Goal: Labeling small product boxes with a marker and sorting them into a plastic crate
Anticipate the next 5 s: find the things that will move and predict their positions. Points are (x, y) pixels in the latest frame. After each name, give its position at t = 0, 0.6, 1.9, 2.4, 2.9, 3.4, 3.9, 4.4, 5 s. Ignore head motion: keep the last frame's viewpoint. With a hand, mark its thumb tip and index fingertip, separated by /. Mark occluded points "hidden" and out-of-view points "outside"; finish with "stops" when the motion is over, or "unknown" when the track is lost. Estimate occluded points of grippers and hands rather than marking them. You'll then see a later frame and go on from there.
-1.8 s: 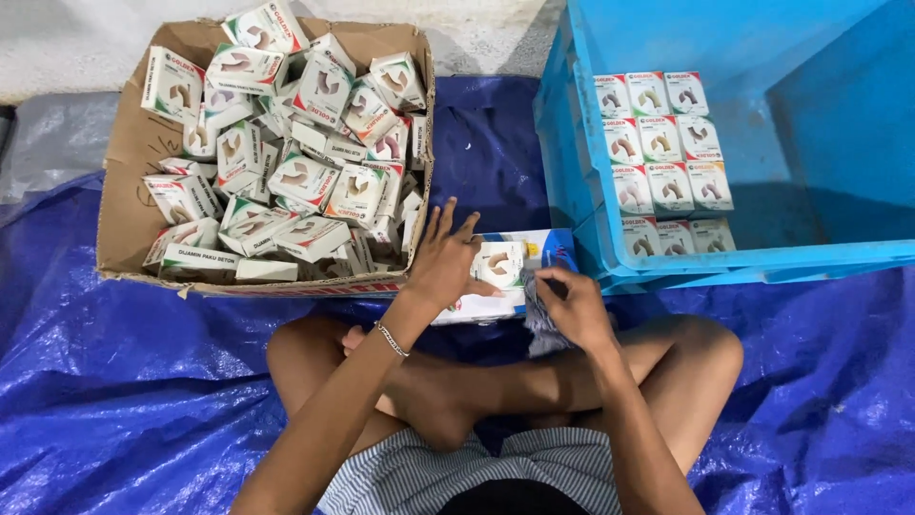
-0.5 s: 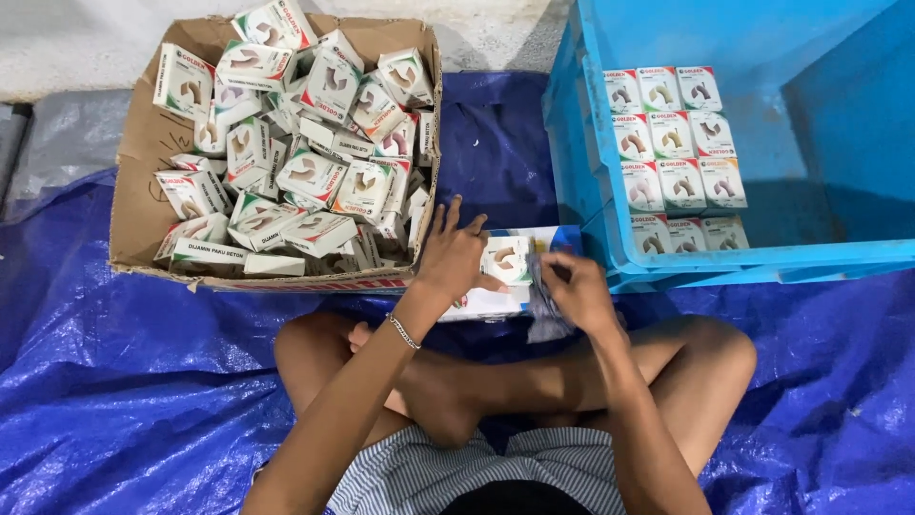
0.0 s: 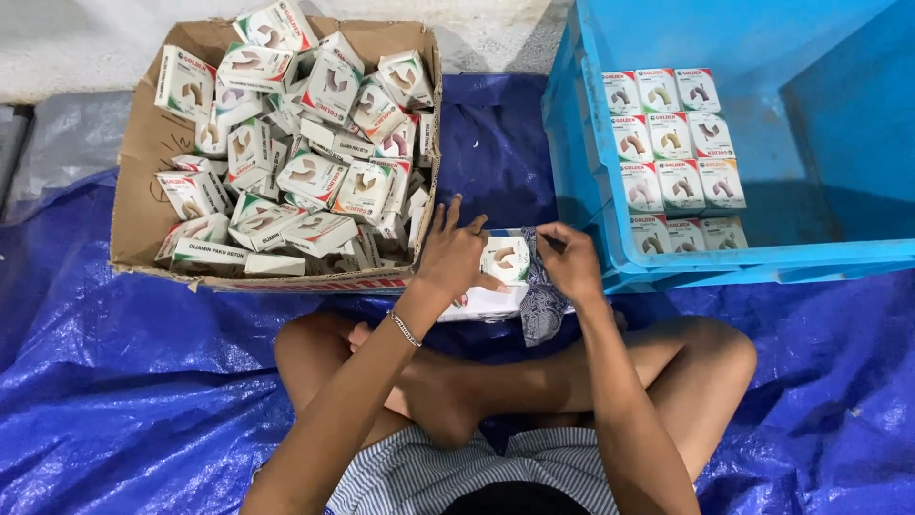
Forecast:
blue-grey patterned cloth: (540, 300) (536, 307) (536, 309) (533, 302) (543, 312) (555, 329) (538, 307) stops
left hand: (498, 288)/(485, 236) (524, 268)/(488, 250) (493, 315)/(496, 236) (493, 313)/(495, 238) (496, 313)/(495, 239) (496, 310)/(494, 239) (495, 311)/(494, 238) (520, 287)/(477, 252) (504, 292)/(480, 242)
right hand: (537, 237)/(532, 228) (552, 262)/(549, 251) (536, 274)/(532, 269) (535, 250)/(535, 244) (536, 266)/(528, 263) (537, 300)/(527, 297) (529, 260)/(532, 256) (540, 266)/(543, 257) (537, 243)/(537, 236)

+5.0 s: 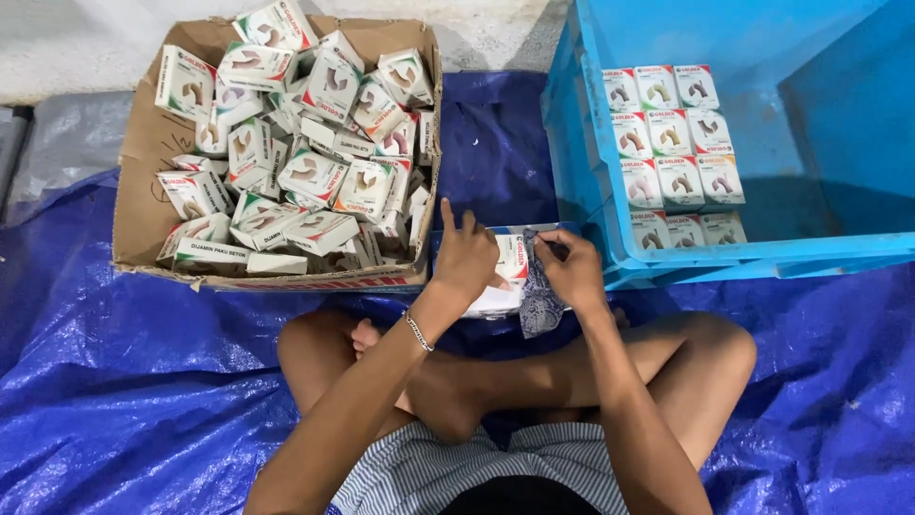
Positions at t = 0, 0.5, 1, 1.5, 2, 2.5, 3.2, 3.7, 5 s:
small white product box with red and green corners: (505, 256) (504, 253) (503, 255) (506, 257) (507, 254) (505, 257) (506, 256) (505, 254) (501, 275)
blue-grey patterned cloth: (539, 298) (546, 314) (539, 307) (536, 310) (545, 307) (539, 315) (540, 308) (547, 317) (533, 317)
right hand: (536, 240)/(536, 233) (540, 277)/(536, 271) (539, 267)/(542, 259) (518, 247)/(527, 244) (521, 229)/(526, 227) (527, 271)/(533, 268) (528, 277)/(534, 272) (523, 230)/(523, 231) (524, 271)/(523, 272)

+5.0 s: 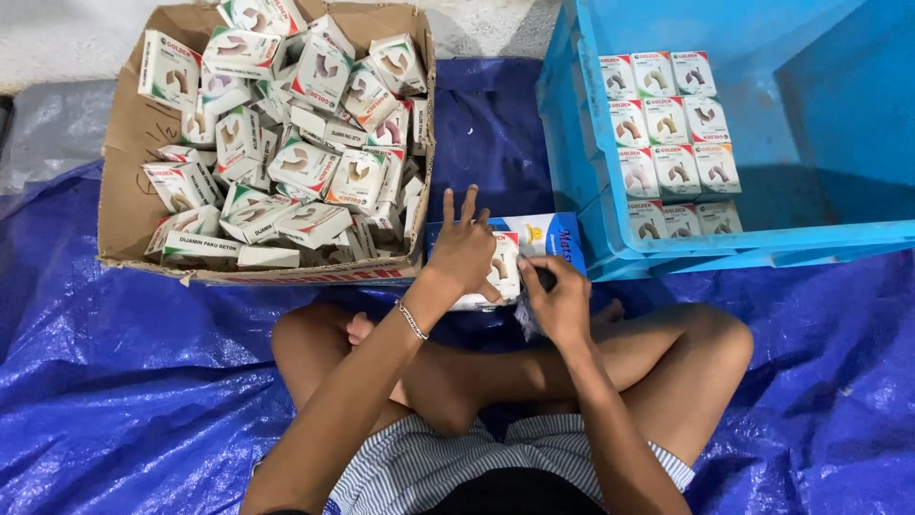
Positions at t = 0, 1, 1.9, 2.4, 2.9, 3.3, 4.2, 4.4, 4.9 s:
small white product box with red and green corners: (497, 266) (500, 264) (516, 262) (499, 250) (501, 258) (497, 254) stops
blue-grey patterned cloth: (530, 308) (539, 306) (537, 301) (542, 291) (541, 289) (542, 271) (560, 302) (540, 273) (526, 283)
left hand: (496, 297)/(481, 241) (500, 299)/(485, 247) (530, 262)/(500, 261) (478, 270)/(484, 212) (490, 292)/(467, 244) (489, 288)/(462, 245) (469, 271)/(465, 247) (484, 291)/(465, 251) (478, 283)/(462, 254)
right hand: (521, 262)/(520, 263) (519, 227)/(520, 229) (557, 263)/(552, 258) (549, 246)/(552, 242) (543, 242)/(540, 230) (510, 234)/(511, 223) (478, 272)/(478, 255) (510, 254)/(514, 247) (492, 272)/(497, 253)

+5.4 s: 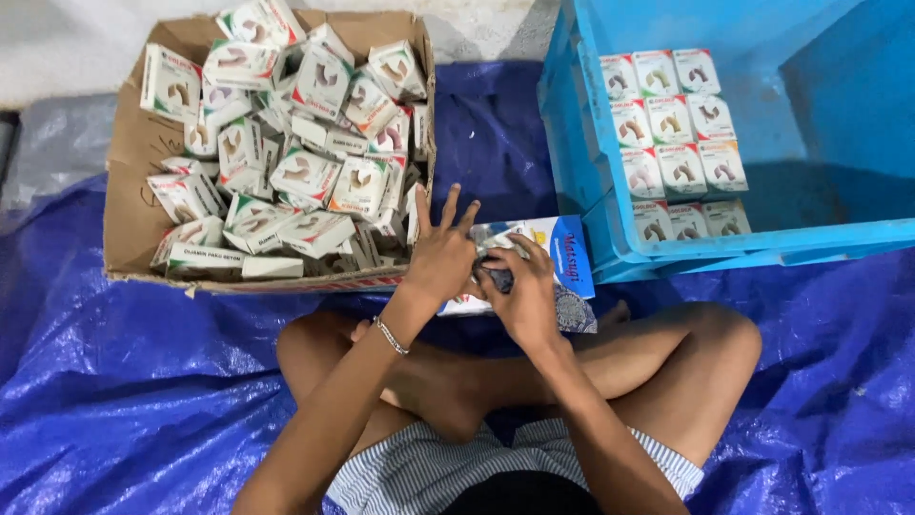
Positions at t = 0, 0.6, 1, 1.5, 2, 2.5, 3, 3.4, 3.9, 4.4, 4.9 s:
blue-grey patterned cloth: (566, 306) (571, 310) (579, 296) (585, 296) (553, 260) (552, 269) (545, 283) (587, 304) (589, 298) (592, 297) (588, 305)
left hand: (481, 278)/(464, 260) (492, 292)/(465, 258) (496, 294)/(466, 254) (498, 296)/(467, 247) (501, 295)/(467, 245) (499, 295)/(468, 243) (500, 293)/(468, 243) (503, 294)/(468, 242) (491, 282)/(469, 241) (501, 289)/(478, 245) (495, 287)/(477, 242)
right hand: (481, 274)/(489, 252) (481, 275)/(492, 256) (494, 243)/(508, 222) (517, 234)/(533, 214) (528, 246)/(540, 237) (526, 261)/(537, 253) (514, 273)/(523, 262) (509, 243)/(519, 232) (510, 235)/(524, 218) (512, 262)/(520, 244) (496, 276)/(503, 264)

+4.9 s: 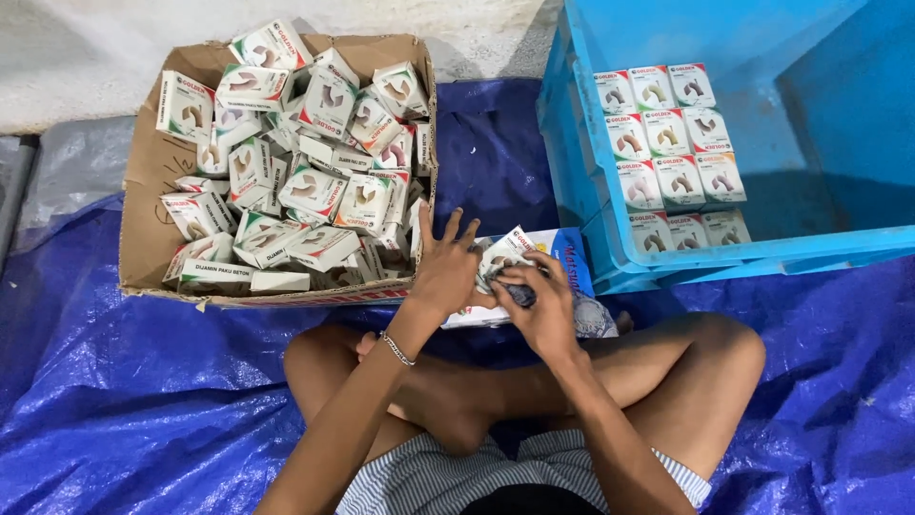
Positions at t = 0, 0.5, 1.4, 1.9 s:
small white product box with red and green corners: (505, 259) (500, 264) (503, 276) (496, 282)
blue-grey patterned cloth: (588, 315) (589, 294) (560, 261) (551, 316)
left hand: (496, 298)/(479, 254) (502, 300)/(478, 253) (506, 276)/(465, 252) (504, 317)/(488, 249)
right hand: (497, 287)/(504, 275) (514, 228)/(526, 216) (530, 242)/(538, 233) (527, 281)/(532, 279)

